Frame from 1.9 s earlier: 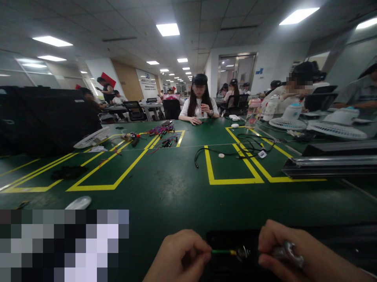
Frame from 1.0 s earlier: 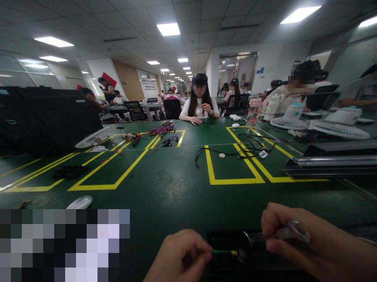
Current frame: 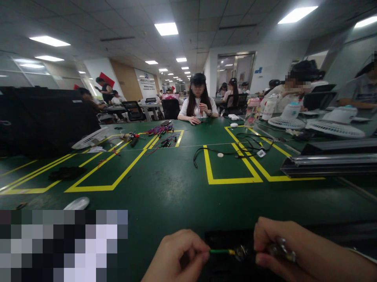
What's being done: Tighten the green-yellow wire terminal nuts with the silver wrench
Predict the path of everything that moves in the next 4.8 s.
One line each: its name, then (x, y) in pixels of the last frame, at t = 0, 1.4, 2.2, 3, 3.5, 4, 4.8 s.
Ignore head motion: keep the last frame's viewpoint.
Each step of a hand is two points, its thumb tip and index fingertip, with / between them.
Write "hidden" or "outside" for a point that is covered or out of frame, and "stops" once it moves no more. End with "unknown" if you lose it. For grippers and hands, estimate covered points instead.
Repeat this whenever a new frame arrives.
silver open-end wrench: hidden (275, 253) (267, 245) (280, 245) (274, 246) (268, 247) (268, 227)

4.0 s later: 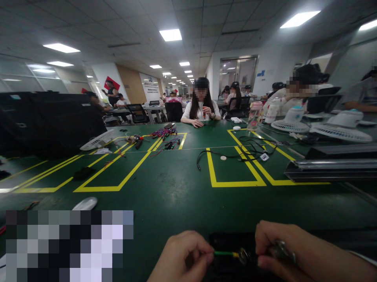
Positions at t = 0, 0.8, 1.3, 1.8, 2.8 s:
silver open-end wrench: (272, 251) (271, 230) (279, 253) (270, 249) (268, 234)
left hand: (204, 255)/(210, 262) (204, 256)/(210, 261) (204, 254)/(210, 263) (204, 254)/(209, 263) (205, 239)/(205, 242)
right hand: (264, 260)/(263, 264) (260, 234)/(272, 240) (264, 254)/(272, 264) (262, 258)/(264, 260) (264, 244)/(264, 248)

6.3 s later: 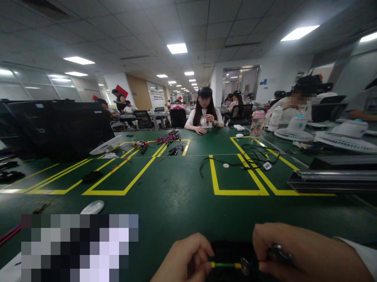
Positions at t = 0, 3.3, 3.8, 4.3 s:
silver open-end wrench: (272, 255) hidden (270, 263) (275, 248)

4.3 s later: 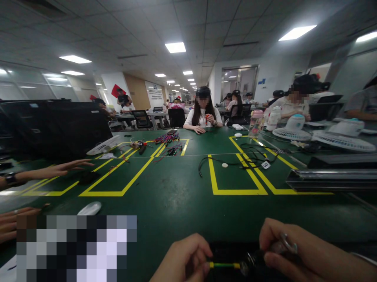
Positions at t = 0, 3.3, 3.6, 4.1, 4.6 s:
silver open-end wrench: (273, 248) (270, 265) (277, 267) (262, 256) (283, 265)
left hand: (207, 272)/(208, 266) (203, 263)/(206, 271) stops
right hand: (265, 258)/(269, 263) (268, 272)/(263, 273) (266, 271)/(269, 276) (264, 266)/(260, 269) (269, 265)/(274, 272)

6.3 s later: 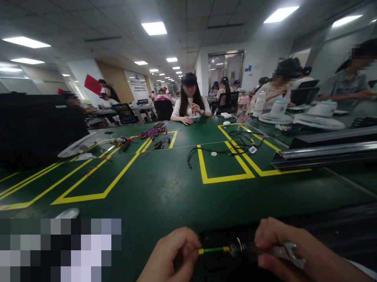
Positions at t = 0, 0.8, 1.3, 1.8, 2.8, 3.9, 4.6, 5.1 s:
silver open-end wrench: hidden (268, 216) (264, 244) (260, 243) (260, 222) (266, 238) (264, 241) (261, 243)

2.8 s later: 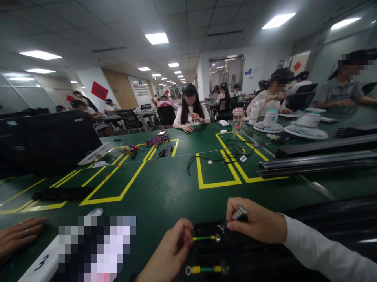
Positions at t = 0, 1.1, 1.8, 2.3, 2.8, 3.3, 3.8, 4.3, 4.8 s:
silver open-end wrench: (233, 218) (235, 228) (235, 230) (233, 232) (232, 230) (230, 230) (237, 229) (234, 231) (230, 228)
right hand: (225, 227)/(220, 217) (229, 234)/(231, 234) (230, 234)/(229, 234) (229, 236)/(228, 237) (226, 235)/(226, 236) (227, 237)/(226, 239) (230, 231)/(232, 233) (228, 235)/(229, 238) (228, 233)/(227, 233)

